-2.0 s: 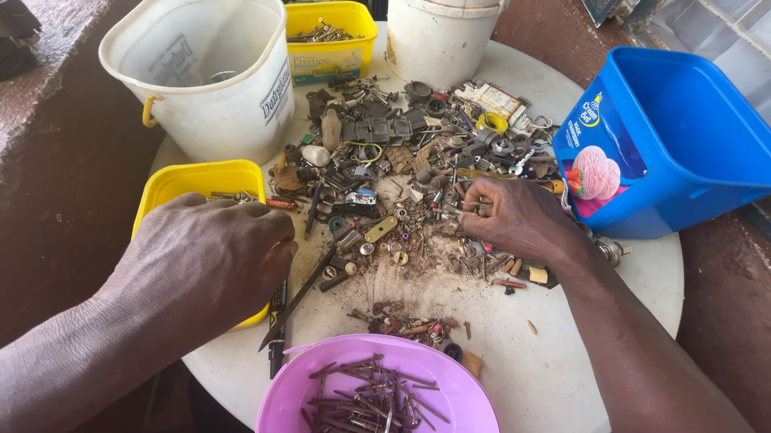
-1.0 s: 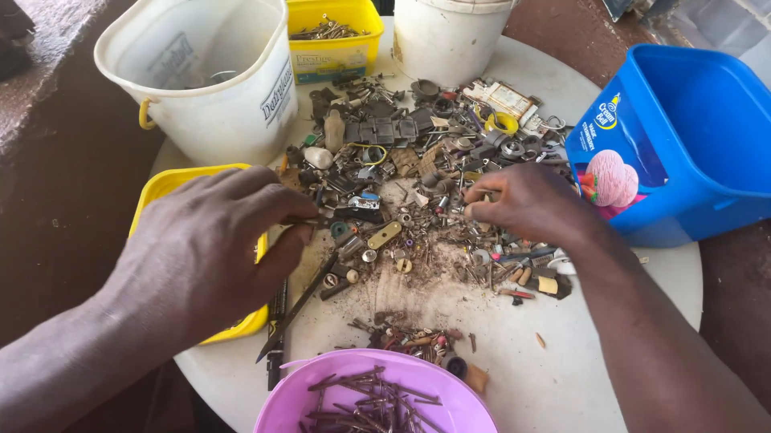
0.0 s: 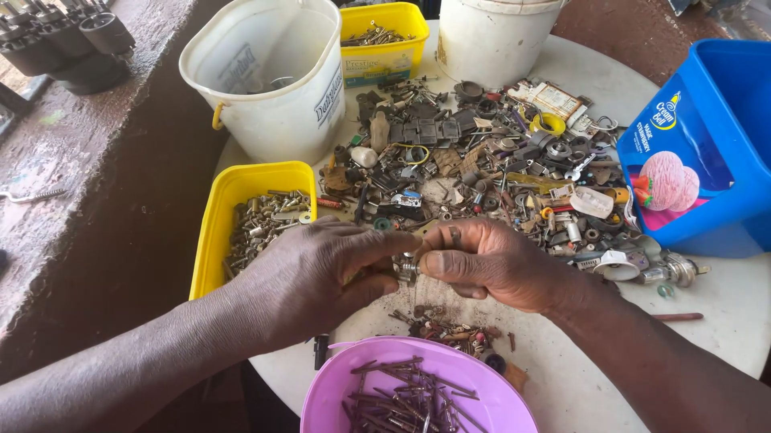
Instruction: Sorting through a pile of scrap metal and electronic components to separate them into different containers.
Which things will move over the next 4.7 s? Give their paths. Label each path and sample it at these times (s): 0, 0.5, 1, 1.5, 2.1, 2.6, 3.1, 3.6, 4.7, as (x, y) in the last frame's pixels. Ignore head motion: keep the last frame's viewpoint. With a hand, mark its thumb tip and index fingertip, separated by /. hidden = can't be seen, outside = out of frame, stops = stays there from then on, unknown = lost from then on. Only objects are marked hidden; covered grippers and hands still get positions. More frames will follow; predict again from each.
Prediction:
left hand: (397, 283)/(423, 243) (365, 241)/(381, 242) (279, 235)/(271, 238) (257, 235)/(243, 246) (367, 238)/(372, 208) (408, 293)/(406, 296) (393, 273)/(396, 272) (393, 277)/(400, 276) (322, 222)/(327, 209)
right hand: (428, 265)/(421, 268) (456, 213)/(435, 220) (507, 216)/(503, 228) (505, 221)/(497, 213) (456, 230)/(446, 228) (440, 291)/(420, 285) (536, 249)/(528, 243) (524, 237)/(537, 238) (526, 253)/(520, 258)

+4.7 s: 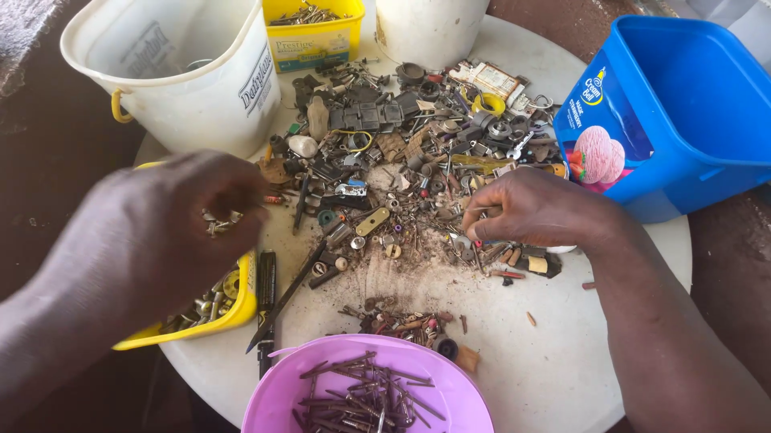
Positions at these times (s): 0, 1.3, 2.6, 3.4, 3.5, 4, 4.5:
flat purple plastic piece: hidden hidden (308, 211) (309, 226) (311, 225) (278, 231) (301, 238)
left hand: (254, 220)/(259, 205) (256, 205)/(244, 208) (299, 210)/(303, 198) (308, 223)/(304, 211) (309, 222)/(306, 209) (262, 229)/(270, 210) (217, 217)/(248, 216)
right hand: (475, 235)/(470, 240) (449, 210)/(459, 212) (496, 251)/(489, 251) (497, 237)/(478, 242) (502, 241)/(482, 254) (477, 238)/(472, 245) (379, 209)/(362, 210)

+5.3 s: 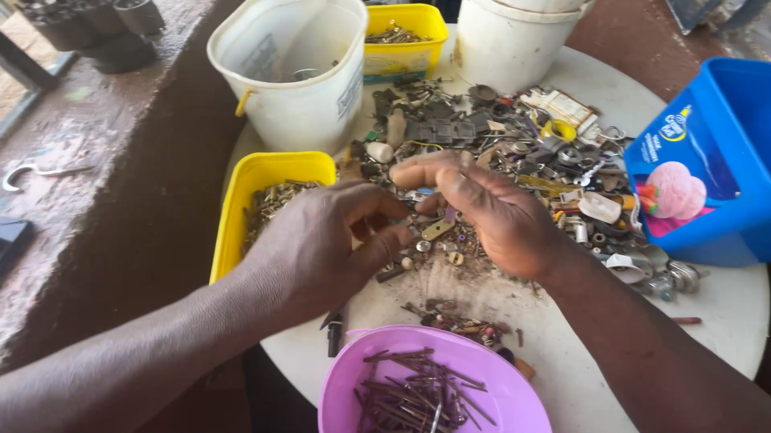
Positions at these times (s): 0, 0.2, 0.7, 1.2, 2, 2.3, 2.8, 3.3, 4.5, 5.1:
flat purple plastic piece: (429, 244) (439, 248) (409, 253) (410, 255) (411, 257) (394, 242) (396, 244) (397, 245) (399, 253) (409, 259)
left hand: (407, 236)/(405, 224) (443, 262)/(431, 269) (397, 284)/(393, 295) (410, 305)/(399, 315) (375, 285)/(391, 271) (376, 272)/(382, 256) (378, 274)/(383, 257) (381, 274)/(382, 265) (376, 279)/(380, 272) (377, 282)/(373, 289)
right hand: (448, 176)/(399, 180) (447, 222)/(386, 200) (474, 221)/(465, 220) (488, 221)/(481, 222) (494, 199)/(481, 197) (473, 227)/(465, 226) (484, 231)/(460, 228) (464, 223)/(446, 208) unknown

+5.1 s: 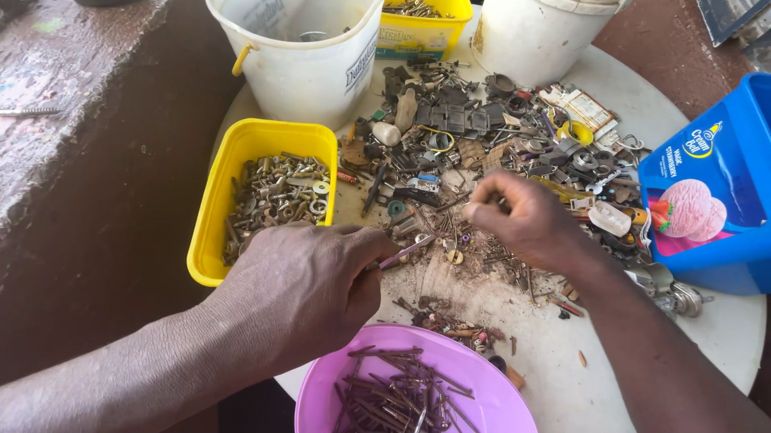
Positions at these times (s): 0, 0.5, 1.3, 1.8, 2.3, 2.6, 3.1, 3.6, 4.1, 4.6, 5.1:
flat purple plastic piece: (407, 251) (393, 272) hidden hidden hidden hidden hidden hidden (365, 217) stops
yellowish metal washer: hidden hidden (466, 204) (366, 178) (292, 206) (292, 206) (292, 206) hidden hidden hidden hidden
left hand: (371, 273)/(365, 279) (350, 294)/(345, 291) (382, 307)/(366, 318) (392, 318)/(378, 322) (394, 318)/(374, 323) (379, 322)/(363, 329) (374, 323)/(362, 326) (345, 223)/(314, 248) (339, 219)/(330, 230) stops
right hand: (471, 213)/(480, 219) (493, 210)/(478, 202) (475, 207)/(458, 193) (376, 178)/(349, 163) (354, 153)/(315, 95) (456, 211)/(442, 206) (455, 218)/(444, 214) (448, 224)/(438, 217) (456, 213)/(459, 217) (451, 217)/(441, 217) (447, 222)/(439, 221)

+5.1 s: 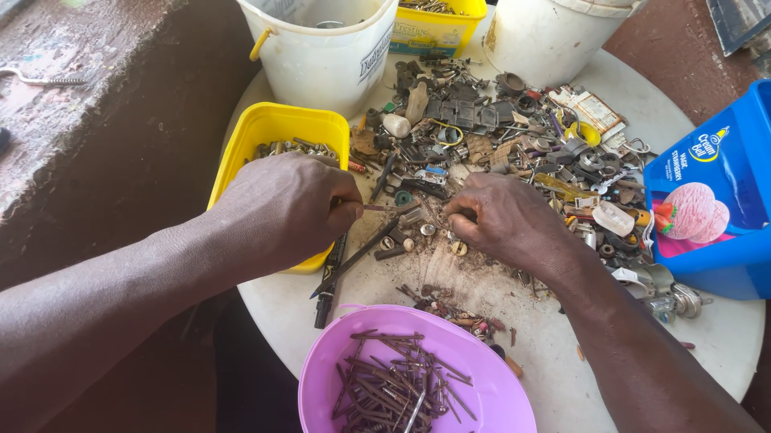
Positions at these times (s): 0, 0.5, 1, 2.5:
right hand: (458, 217)/(449, 217) (462, 220)/(449, 219) (478, 209)/(476, 210) (492, 211)/(481, 210)

